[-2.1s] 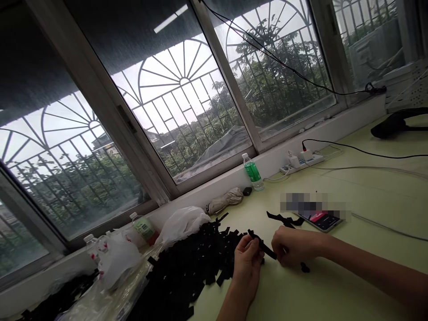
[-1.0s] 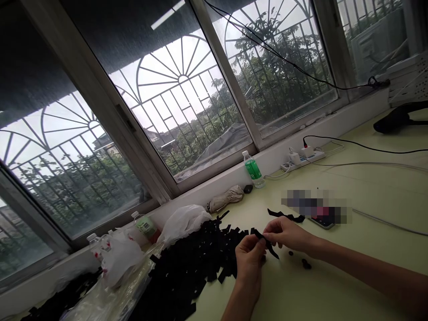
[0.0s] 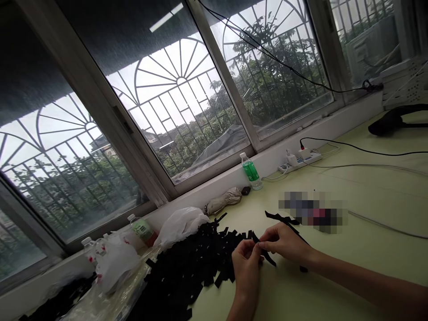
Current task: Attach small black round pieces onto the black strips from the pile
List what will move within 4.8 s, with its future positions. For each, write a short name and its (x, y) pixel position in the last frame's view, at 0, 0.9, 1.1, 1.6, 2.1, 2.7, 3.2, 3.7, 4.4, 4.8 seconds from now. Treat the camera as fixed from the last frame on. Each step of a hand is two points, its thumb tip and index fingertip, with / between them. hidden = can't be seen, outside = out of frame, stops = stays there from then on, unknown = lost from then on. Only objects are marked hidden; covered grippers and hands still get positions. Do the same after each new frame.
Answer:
black fabric strip: hidden hidden hidden hidden hidden (275, 226) (268, 218) (266, 233) (264, 241) (262, 239)
left hand: (262, 243)/(259, 247) (281, 268)/(287, 251) (287, 271)/(300, 260) (303, 277)/(314, 274) (300, 280)/(306, 278) (274, 250)/(273, 254) (266, 244)/(264, 248) (261, 242)/(259, 242) (266, 244)/(266, 243) (264, 243)/(262, 239)
right hand: (259, 245)/(260, 249) (291, 231)/(286, 233) (291, 228)/(280, 227) (291, 231)/(284, 234) (292, 230)/(284, 230) (282, 228)/(269, 225) (276, 227)/(262, 221) (264, 229)/(256, 224) (263, 236)/(257, 230) (264, 237)/(258, 232)

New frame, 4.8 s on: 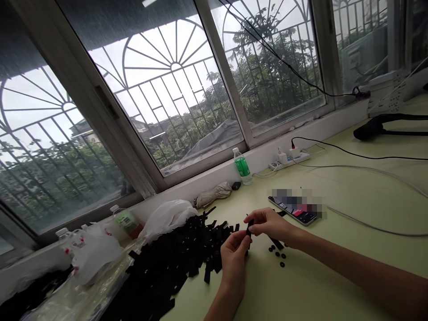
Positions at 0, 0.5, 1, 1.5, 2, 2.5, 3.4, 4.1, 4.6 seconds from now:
black fabric strip: (249, 233) (251, 231) (243, 236) (243, 236) (243, 237) (246, 238) (247, 238) (235, 230) hidden
black fabric strip: (282, 213) (282, 213) (282, 213) (282, 213) (282, 213) (282, 213) (282, 213) (273, 212) (268, 211)
left hand: (250, 236)/(249, 233) (252, 238)/(250, 236) (244, 236)/(241, 234) (244, 235)/(241, 233) (243, 235)/(242, 234) (246, 239)/(243, 234) (248, 236)/(247, 237) (241, 234)/(238, 237) (217, 236)/(211, 230)
right hand: (251, 230)/(245, 226) (252, 232)/(244, 224) (271, 253)/(262, 244) (274, 245)/(267, 250) (275, 249)/(270, 254) (249, 233)/(247, 232) (246, 239)/(247, 236) (257, 217)/(256, 219) (273, 214)/(274, 218)

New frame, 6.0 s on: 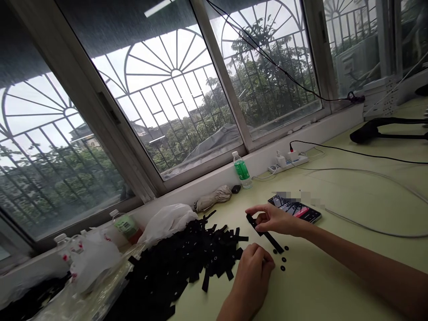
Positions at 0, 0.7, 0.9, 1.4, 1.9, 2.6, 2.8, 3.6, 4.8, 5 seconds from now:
black fabric strip: (255, 224) (252, 236) (252, 236) (249, 243) (244, 240) (245, 245) stops
left hand: (266, 264)/(273, 268) (252, 243)/(249, 240) (251, 243)/(246, 242) (246, 241)/(244, 239) (248, 244)/(244, 242) (246, 244)/(242, 243) (246, 245)/(242, 243) (246, 245)/(242, 243) stops
right hand: (257, 230)/(245, 213) (255, 240)/(243, 224) (254, 239)/(242, 229) (250, 245)/(240, 237) (249, 250)/(236, 239) (257, 228)/(260, 232) (278, 238)/(283, 237) (273, 242)/(268, 241) (248, 243)/(244, 236) (249, 245)/(245, 237)

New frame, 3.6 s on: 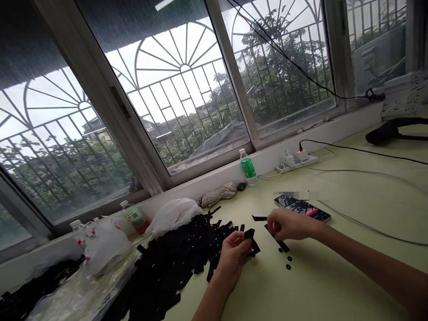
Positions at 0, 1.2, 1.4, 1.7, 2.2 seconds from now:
right hand: (279, 240)/(274, 239) (254, 239)/(250, 232) (255, 241)/(251, 233) (255, 243)/(251, 235) (258, 227)/(254, 223)

